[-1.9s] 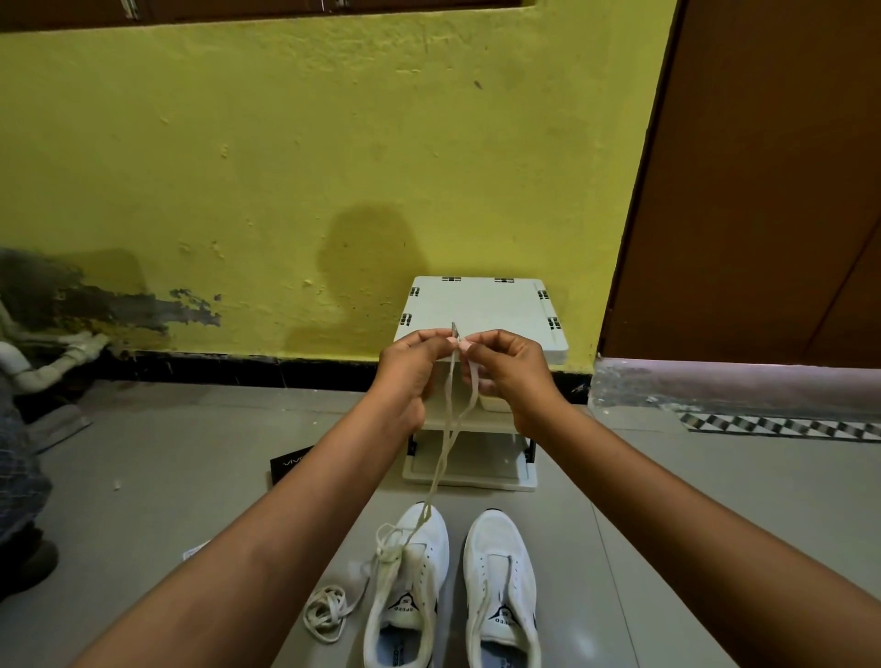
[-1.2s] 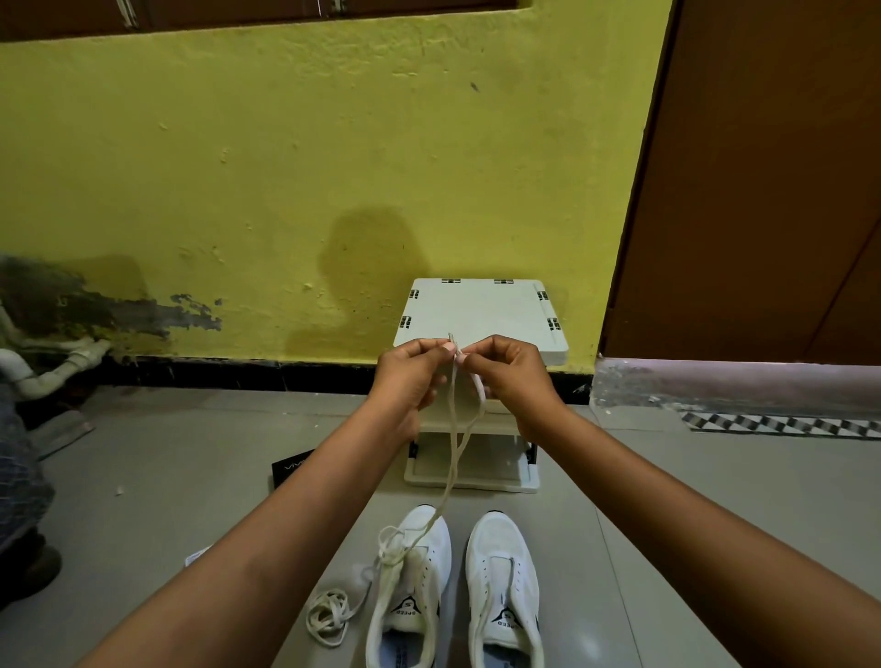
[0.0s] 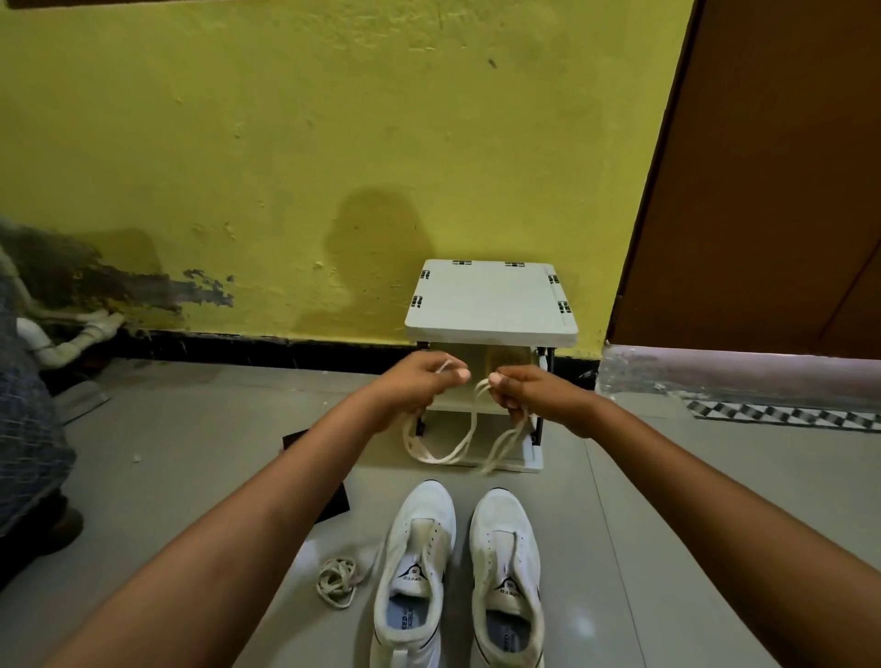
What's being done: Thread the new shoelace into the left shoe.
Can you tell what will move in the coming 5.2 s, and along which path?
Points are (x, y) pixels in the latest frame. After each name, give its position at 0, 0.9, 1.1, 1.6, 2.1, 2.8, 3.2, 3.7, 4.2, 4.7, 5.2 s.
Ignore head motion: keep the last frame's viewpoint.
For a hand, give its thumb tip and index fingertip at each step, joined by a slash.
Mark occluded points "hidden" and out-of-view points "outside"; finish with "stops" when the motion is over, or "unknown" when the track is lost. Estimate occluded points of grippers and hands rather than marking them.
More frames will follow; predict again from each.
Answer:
white shoelace: (461, 443) (460, 383) (448, 393) (443, 391) (489, 483) (502, 456) (495, 526) (530, 537) (533, 542) stops
left hand: (467, 370)/(471, 375) (406, 374)/(408, 396) (375, 387)/(376, 407) (371, 378)/(378, 402) (472, 354)/(491, 360) (422, 397)/(427, 396) (445, 419)/(450, 415) (414, 538)/(406, 518) (386, 533)/(403, 523) (390, 533)/(406, 525) (388, 527)/(405, 528)
right hand: (488, 373)/(495, 400) (517, 382)/(523, 406) (532, 387)/(531, 410) (537, 366)/(538, 390) (481, 391)/(471, 395) (547, 469)/(555, 470) (443, 434)/(436, 437) (426, 522)/(424, 526) (418, 517)/(418, 527) stops

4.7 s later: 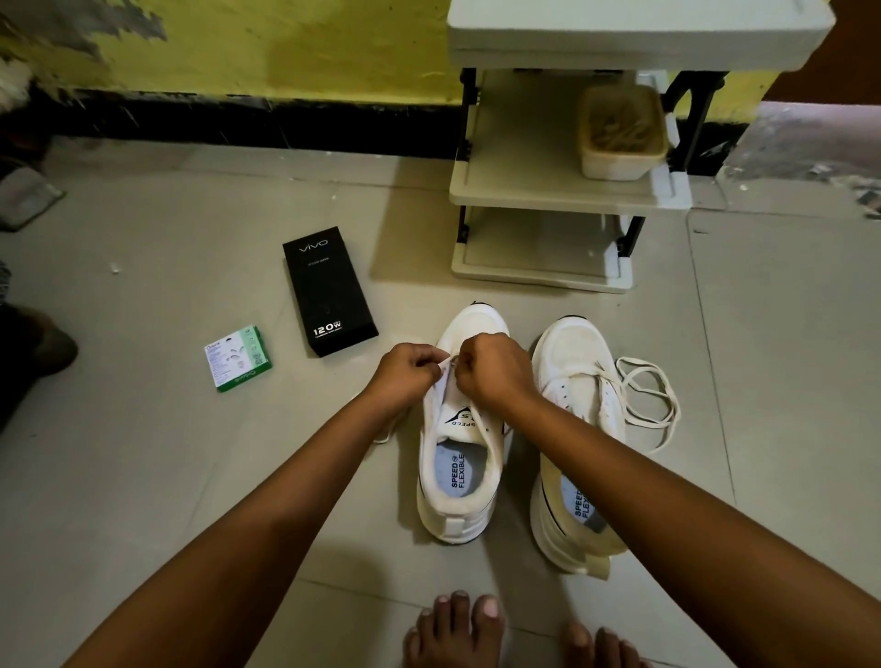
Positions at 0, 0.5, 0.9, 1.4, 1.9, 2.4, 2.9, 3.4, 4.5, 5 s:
white shoelace: (626, 394) (628, 396) (628, 395) (630, 396) (603, 375) (425, 331) (465, 366) (466, 365) (435, 310) (445, 305)
left hand: (432, 372)/(452, 362) (429, 365)/(450, 365) (444, 349)/(441, 359) (457, 365)/(455, 359) (383, 256)/(391, 251) (343, 190)/(348, 211) (448, 340)/(433, 353) (455, 345)/(446, 357) (383, 330)/(387, 330) (399, 301)/(407, 314)
right hand: (463, 357)/(463, 362) (465, 363)/(462, 369) (458, 365)/(458, 372) (471, 386)/(467, 389) (451, 383)/(474, 338) (447, 390)/(471, 336) (448, 389)/(472, 335) (449, 390)/(473, 336) (552, 265)/(544, 282) (531, 301)/(526, 308)

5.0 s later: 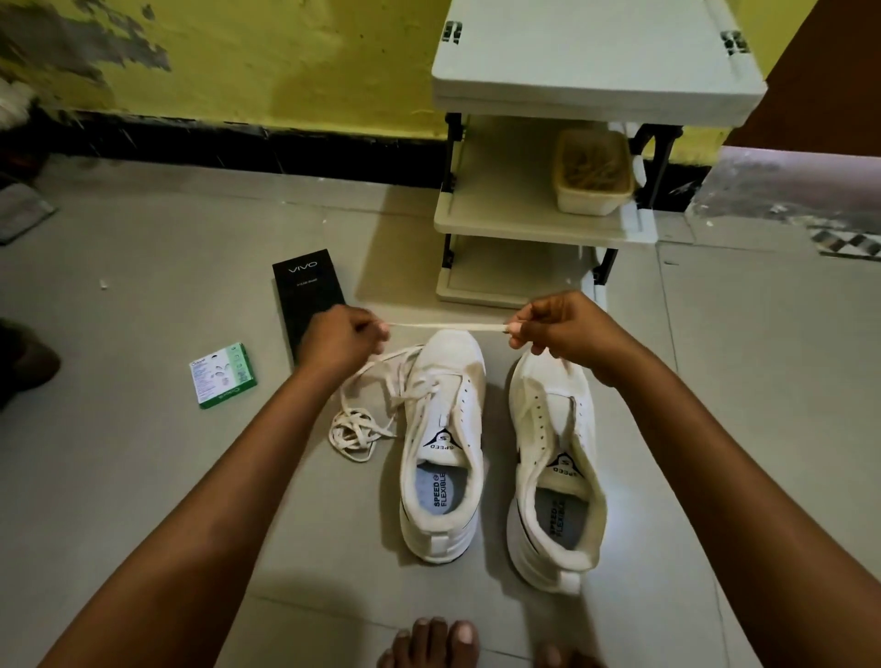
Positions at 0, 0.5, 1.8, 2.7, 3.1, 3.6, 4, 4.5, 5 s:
white shoelace: (427, 326) (452, 355) (371, 367) (373, 366) (511, 327) (475, 374) (498, 355) (450, 371) (399, 336)
white left sneaker: (442, 445) (442, 445) (445, 443) (439, 443) (438, 445) (434, 445) (434, 445) (437, 438) (423, 667)
left hand: (383, 322)/(391, 335) (466, 365)/(482, 325) (451, 375)/(458, 380) (455, 379)/(465, 379) (457, 401)/(448, 350) (446, 407)/(451, 356) (432, 381)/(436, 364) (410, 356)/(422, 359) (359, 193)/(383, 199)
right hand: (507, 325)/(503, 331) (468, 348)/(476, 311) (476, 391)/(467, 373) (470, 384)/(470, 384) (614, 186)/(596, 183) (477, 340)/(480, 363) (506, 326)/(521, 285) (444, 402)/(464, 356) (533, 222)/(502, 242)

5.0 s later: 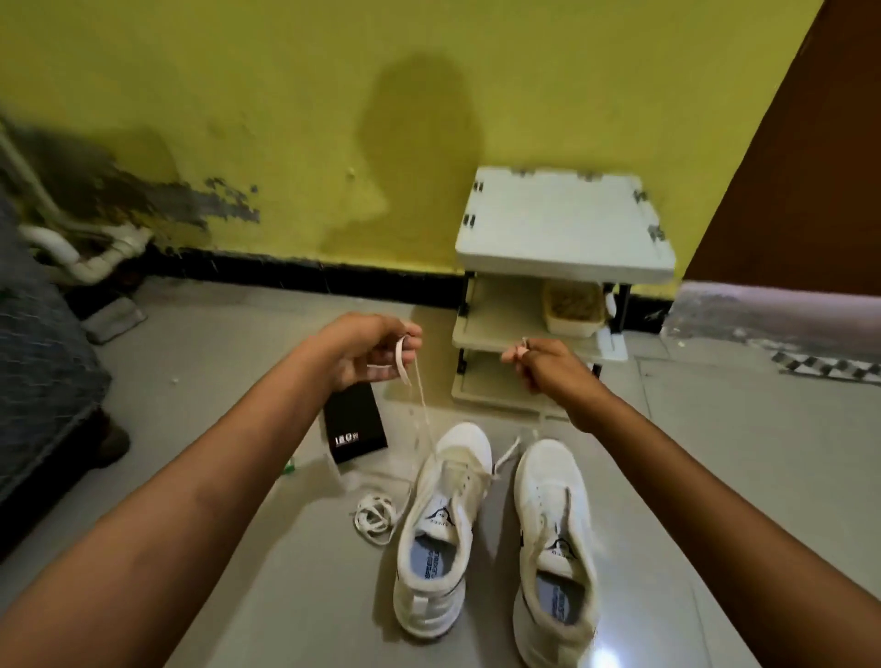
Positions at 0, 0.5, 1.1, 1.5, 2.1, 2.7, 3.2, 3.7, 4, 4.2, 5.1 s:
white shoelace: (427, 427) (420, 342) (514, 223) (514, 217) (505, 220) (479, 472) (474, 470) (469, 479) (462, 472) stops
white left sneaker: (440, 528) (440, 528) (440, 528) (440, 528) (440, 528) (440, 528) (453, 516) (459, 519) (462, 519) (462, 518) (473, 558)
left hand: (405, 328)/(421, 333) (404, 146)/(423, 139) outside outside outside (445, 303)/(458, 318) (458, 476)/(467, 458) (465, 470)/(465, 465) (452, 459)/(451, 456) (445, 470)/(446, 461) (422, 401)/(432, 395)
right hand: (522, 350)/(501, 362) (576, 20)/(530, 36) outside outside outside (533, 319)/(542, 325) (451, 493)/(480, 456) (452, 500)/(470, 454) (450, 502)/(470, 455) (451, 501)/(471, 455) (514, 379)/(501, 383)

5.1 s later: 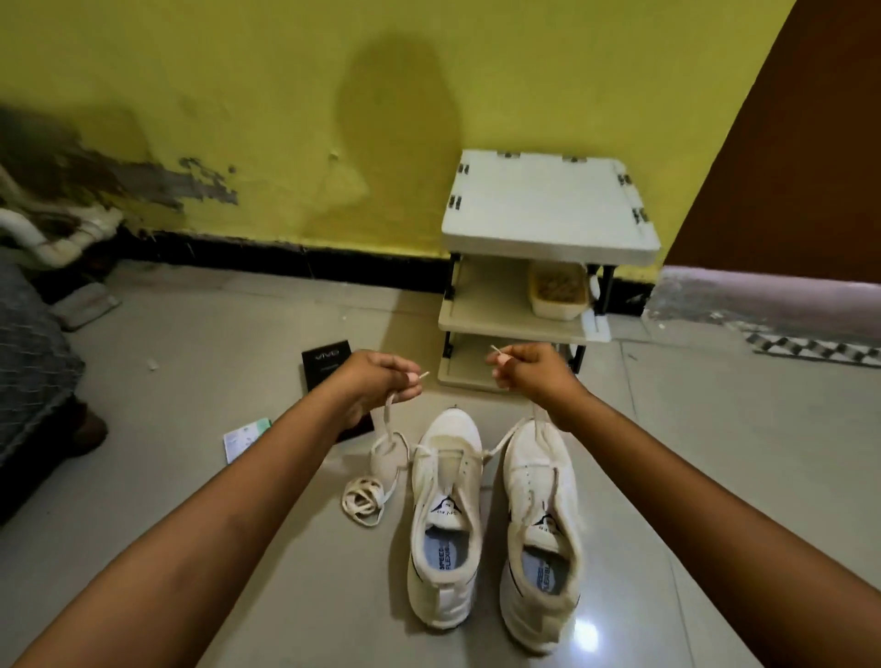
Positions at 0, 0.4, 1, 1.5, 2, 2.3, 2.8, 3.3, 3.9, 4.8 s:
white shoelace: (452, 452) (494, 316) (510, 147) (509, 167) (425, 391) (452, 440) (477, 460) (477, 460) (465, 453) (453, 455)
left hand: (409, 383)/(418, 376) (428, 112)/(437, 110) outside outside (416, 113)/(438, 113) (457, 393)/(459, 391) (457, 450)/(458, 450) (461, 452)/(465, 456) (439, 454)/(430, 449) (429, 448)/(435, 453)
right hand: (500, 359)/(488, 364) (512, 66)/(507, 70) outside outside (519, 167)/(508, 184) (506, 408)/(505, 410) (486, 464)/(486, 448) (481, 464)/(485, 445) (496, 450)/(500, 452) (452, 468)/(465, 441)

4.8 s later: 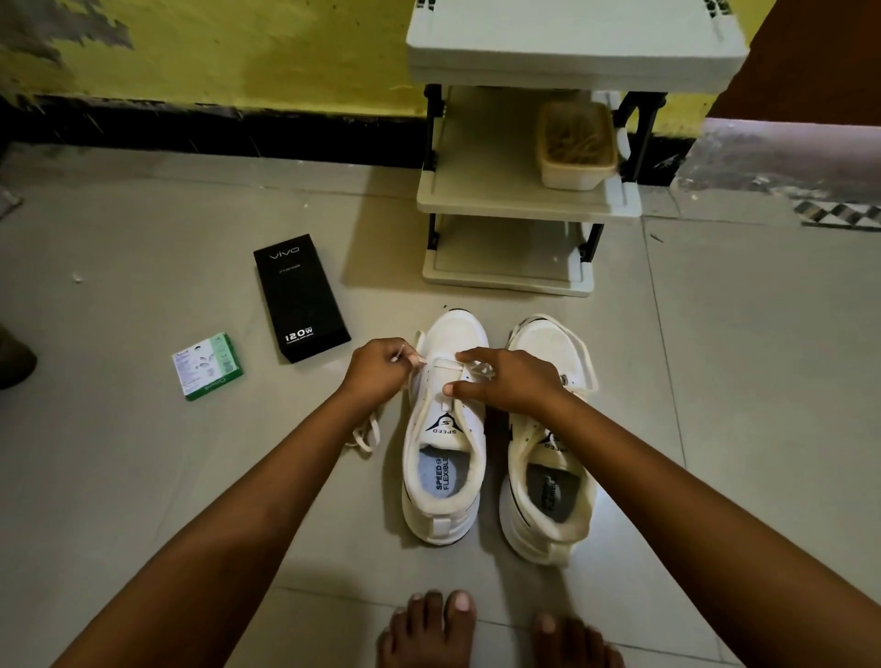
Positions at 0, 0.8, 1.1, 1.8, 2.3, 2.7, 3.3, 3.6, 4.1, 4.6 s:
white shoelace: (443, 365) (438, 365) (544, 241) hidden hidden (471, 196) (431, 373) (434, 367) (429, 369) (426, 372)
left hand: (414, 358)/(422, 365) (378, 299)/(406, 305) outside unknown
right hand: (442, 382)/(457, 347) (506, 288)/(494, 287) outside unknown

